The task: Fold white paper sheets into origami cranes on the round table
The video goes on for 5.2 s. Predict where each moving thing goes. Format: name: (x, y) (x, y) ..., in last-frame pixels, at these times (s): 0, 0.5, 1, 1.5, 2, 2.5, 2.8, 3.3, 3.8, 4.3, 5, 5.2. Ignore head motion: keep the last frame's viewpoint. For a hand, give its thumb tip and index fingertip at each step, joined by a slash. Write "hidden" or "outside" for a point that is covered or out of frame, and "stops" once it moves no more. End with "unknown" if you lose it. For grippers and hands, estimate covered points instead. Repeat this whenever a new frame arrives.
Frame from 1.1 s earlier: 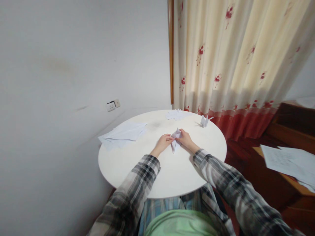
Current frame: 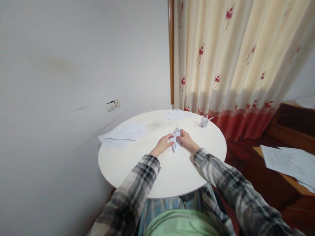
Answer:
left hand: (174, 143)/(174, 137) (175, 143)/(175, 138) (178, 148)/(176, 138) (178, 148)/(176, 137) (171, 138)/(170, 140) (169, 138)/(170, 139) (171, 139)/(171, 140) (172, 140)/(171, 140) (171, 140)/(171, 141) (170, 139)/(171, 140) (168, 138)/(168, 139) (169, 137)/(168, 139)
right hand: (178, 138)/(178, 134) (177, 138)/(178, 133) (182, 137)/(183, 132) (182, 136)/(184, 131) (174, 140)/(174, 134) (174, 133)/(176, 136) (176, 132)/(178, 133) (176, 132)/(179, 134) (178, 132)/(178, 134) (179, 130)/(179, 131) (182, 128)/(182, 129) (177, 132)/(177, 129)

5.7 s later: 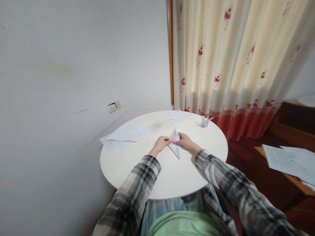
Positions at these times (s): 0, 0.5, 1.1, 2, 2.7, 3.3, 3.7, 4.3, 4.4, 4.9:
partly folded white origami paper: (175, 142) (174, 143) (173, 144) (174, 146) (174, 145) (174, 147) (174, 146) (175, 142) (175, 142) (178, 136)
left hand: (174, 141)/(171, 144) (174, 138)/(174, 139) (173, 138)/(173, 139) (176, 135)/(177, 134) (174, 131)/(176, 131) (173, 134)/(173, 134) (173, 135)/(173, 135) (172, 137)/(172, 137) (172, 138)/(172, 138) (175, 143)/(174, 141)
right hand: (174, 143)/(174, 137) (173, 144)/(173, 138) (173, 140)/(171, 139) (174, 139)/(172, 136) (174, 139)/(174, 139) (173, 141)/(173, 141) (172, 141)/(171, 140) (176, 135)/(177, 137) (175, 137)/(175, 137) (180, 137)/(181, 134)

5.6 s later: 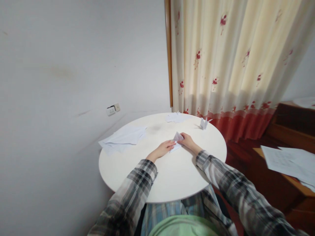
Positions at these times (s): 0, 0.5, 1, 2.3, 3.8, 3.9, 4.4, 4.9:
partly folded white origami paper: (177, 142) (178, 139) (177, 134) (176, 150) (177, 151) (177, 150) (173, 140) (171, 140)
left hand: (173, 147)/(177, 145) (174, 149)/(176, 143) (169, 137)/(165, 133) (177, 143)/(178, 146) (179, 148)/(179, 148) (178, 146)/(178, 146) (171, 138)/(172, 141) (171, 138)/(171, 139)
right hand: (178, 142)/(178, 137) (181, 139)/(181, 135) (182, 133)/(182, 131) (175, 135)/(175, 136) (178, 131)/(178, 134) (177, 131)/(175, 133) (176, 136)/(177, 138) (173, 138)/(173, 141)

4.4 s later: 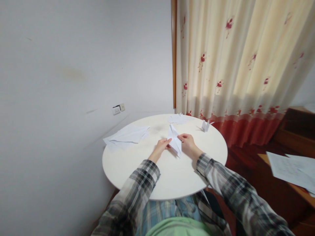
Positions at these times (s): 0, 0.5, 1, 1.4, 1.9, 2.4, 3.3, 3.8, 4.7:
left hand: (173, 139)/(173, 142) (172, 139)/(172, 141) (175, 143)/(172, 143) (171, 138)/(171, 141) (165, 137)/(165, 133) (177, 151)/(179, 146) (171, 149)/(173, 147) (171, 147)/(172, 147) (171, 146)/(172, 147)
right hand: (178, 137)/(179, 139) (175, 139)/(175, 142) (174, 142)/(175, 143) (175, 139)/(176, 141) (176, 139)/(178, 147) (176, 138)/(175, 142) (175, 149)/(173, 148) (175, 149)/(174, 149) (177, 147)/(175, 147)

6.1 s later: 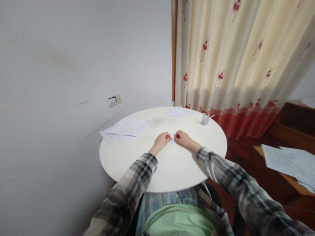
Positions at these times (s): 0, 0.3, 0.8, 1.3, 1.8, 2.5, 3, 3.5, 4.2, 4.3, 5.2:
right hand: (176, 138)/(176, 139) (176, 138)/(174, 137) (175, 136)/(175, 138) (175, 138)/(173, 141) (174, 142)/(172, 143) (173, 144)/(172, 143) (175, 138)/(174, 139) (175, 138)/(174, 139) (175, 138)/(174, 138) (175, 138)/(174, 137) (180, 140)/(176, 136)

